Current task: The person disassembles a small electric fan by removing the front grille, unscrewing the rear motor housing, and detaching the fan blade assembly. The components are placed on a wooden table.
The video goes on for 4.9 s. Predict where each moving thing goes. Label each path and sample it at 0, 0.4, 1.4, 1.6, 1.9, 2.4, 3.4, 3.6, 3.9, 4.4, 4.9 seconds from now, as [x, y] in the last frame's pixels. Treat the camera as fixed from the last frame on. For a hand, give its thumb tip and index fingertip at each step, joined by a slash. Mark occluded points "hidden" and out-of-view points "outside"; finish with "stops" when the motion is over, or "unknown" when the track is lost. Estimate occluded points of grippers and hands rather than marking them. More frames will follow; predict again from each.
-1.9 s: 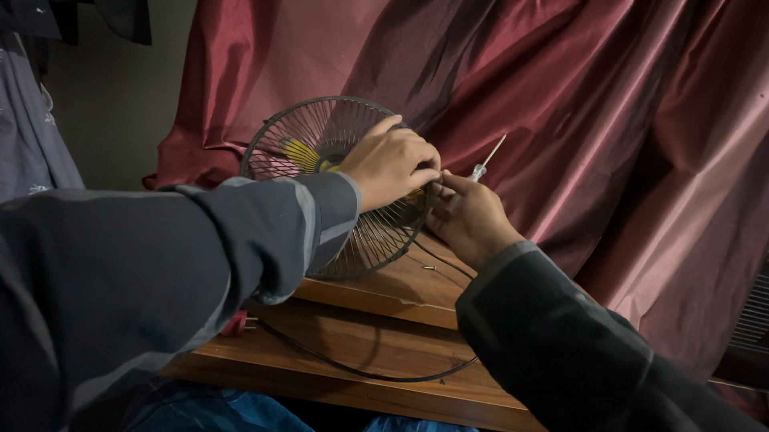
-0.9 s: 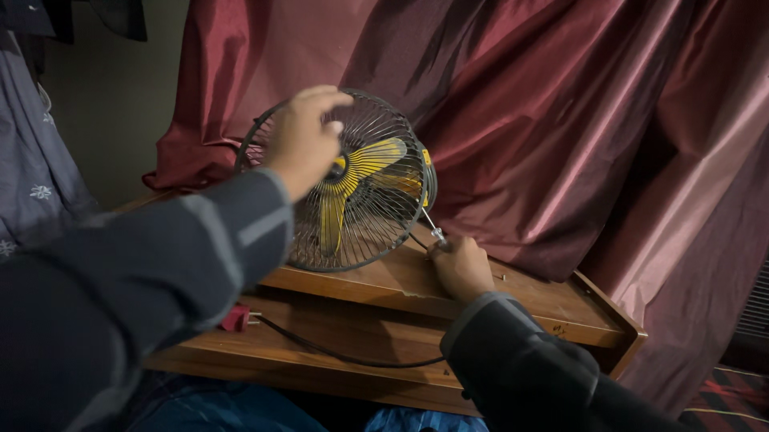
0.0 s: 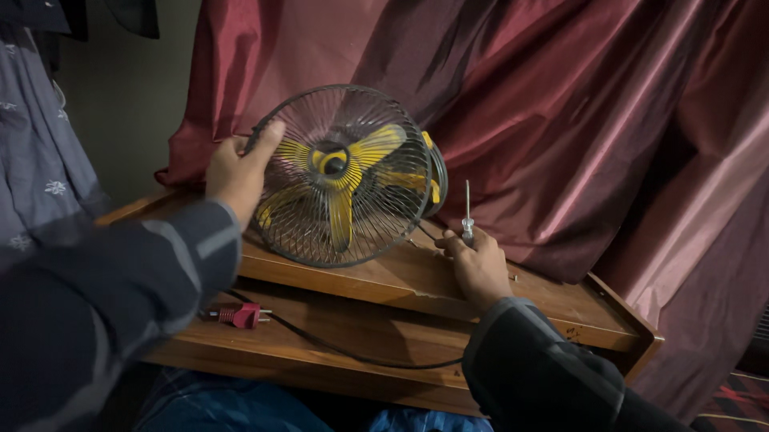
small black and yellow electric fan: [344, 175] [346, 176] [345, 170] [346, 169] [351, 171] [358, 175] [344, 173] [340, 171] [334, 166] [318, 157] [310, 150]
clear-handled screwdriver: [467, 221] [472, 205] [410, 197] [403, 199] [415, 202] [421, 201] [411, 197] [416, 198] [421, 198] [424, 198] [384, 202]
left hand: [275, 129]/[265, 151] [251, 132]/[257, 170] [280, 145]/[289, 142] [283, 140]/[294, 137] [264, 191]/[259, 172] [285, 233]/[290, 171] [376, 203]/[362, 219] [375, 193]/[360, 207] [373, 183]/[359, 195] [342, 163]/[333, 174] [322, 154]/[312, 156]
right hand: [450, 232]/[447, 240] [447, 204]/[424, 202] [399, 208]/[403, 203] [389, 208]/[385, 206] [398, 208]/[397, 209] [404, 205]/[406, 197] [394, 200]/[399, 211] [396, 198]/[399, 209] [399, 196]/[399, 207] [400, 201]/[405, 195] [386, 218]/[385, 223]

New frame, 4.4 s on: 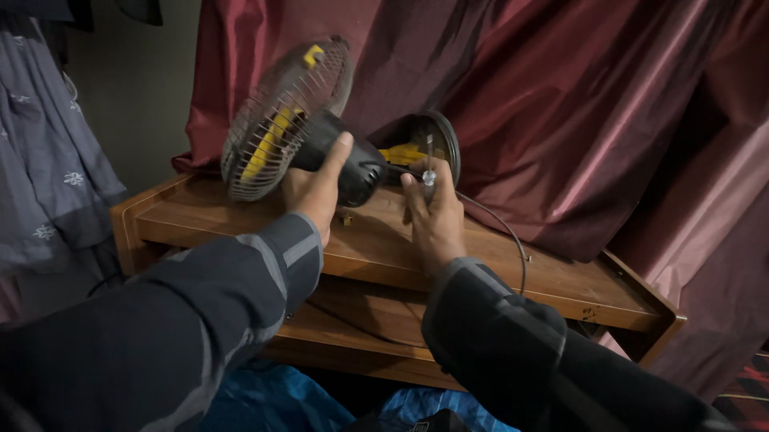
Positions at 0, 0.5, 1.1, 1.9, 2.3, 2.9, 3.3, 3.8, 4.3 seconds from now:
clear-handled screwdriver: [429, 175] [388, 180] [391, 197] [381, 200] [383, 200] [384, 202] [389, 199] stops
left hand: [344, 141]/[337, 154] [324, 132]/[315, 137] [291, 127]/[317, 145] [277, 120]/[329, 133] [284, 119]/[325, 131] [298, 120]/[326, 135] [328, 128]/[337, 140] [348, 143]/[356, 147] [341, 141]/[350, 142]
right hand: [405, 178]/[410, 173] [390, 196]/[389, 202] [393, 208]/[379, 180] [388, 204]/[371, 199] [382, 203]/[372, 197] [389, 207]/[389, 206] [395, 201]/[388, 212] [394, 207]/[396, 197] [391, 204]/[393, 193]

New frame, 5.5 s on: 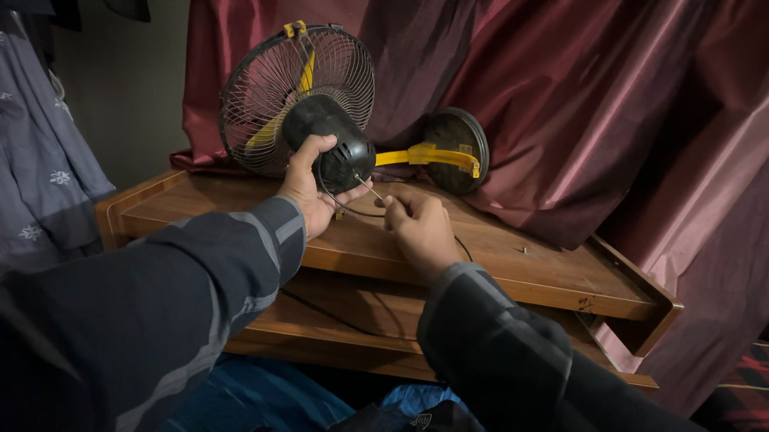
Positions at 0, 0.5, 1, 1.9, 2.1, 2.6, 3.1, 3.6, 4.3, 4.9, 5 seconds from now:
left hand: [330, 139]/[336, 141] [329, 139]/[338, 145] [329, 138]/[341, 145] [330, 135]/[337, 142] [330, 137]/[338, 143] [332, 137]/[341, 142] [337, 137]/[347, 151] [337, 132]/[355, 155] [339, 132]/[364, 162] stops
right hand: [387, 198]/[379, 204] [381, 206]/[384, 198] [382, 201]/[382, 196] [382, 204]/[384, 198] [379, 207]/[384, 198] [381, 203]/[387, 204] [389, 198]/[384, 206] [381, 205]/[386, 195] [388, 204]/[389, 192] [391, 199]/[392, 206] [389, 201]/[395, 198]

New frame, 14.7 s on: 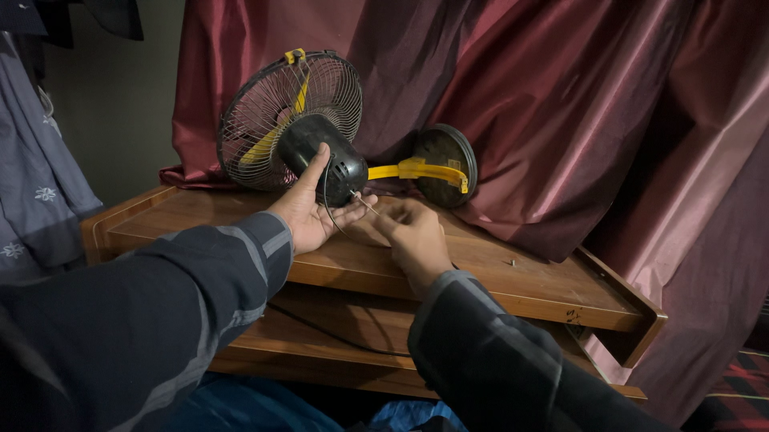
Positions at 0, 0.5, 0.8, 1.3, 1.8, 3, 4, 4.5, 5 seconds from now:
small black and yellow electric fan: [318, 146] [319, 145] [319, 145] [322, 147] [325, 150] [338, 146] [336, 154] stops
clear-handled screwdriver: [379, 215] [381, 217] [383, 215] [397, 201] [388, 196] [402, 199] [406, 191] stops
left hand: [323, 143]/[352, 181] [324, 142]/[353, 177] [324, 142]/[355, 181] [333, 148]/[355, 181] [339, 155]/[362, 182] [350, 160]/[377, 190] [328, 143]/[325, 168] [317, 144]/[319, 159] [318, 146]/[309, 167]
right hand: [378, 217]/[385, 220] [377, 226]/[383, 217] [380, 226]/[386, 218] [377, 203]/[382, 213] [363, 197]/[363, 200] [389, 199]/[397, 216] [370, 173]/[380, 188] [362, 183]/[379, 183] [354, 191]/[374, 192]

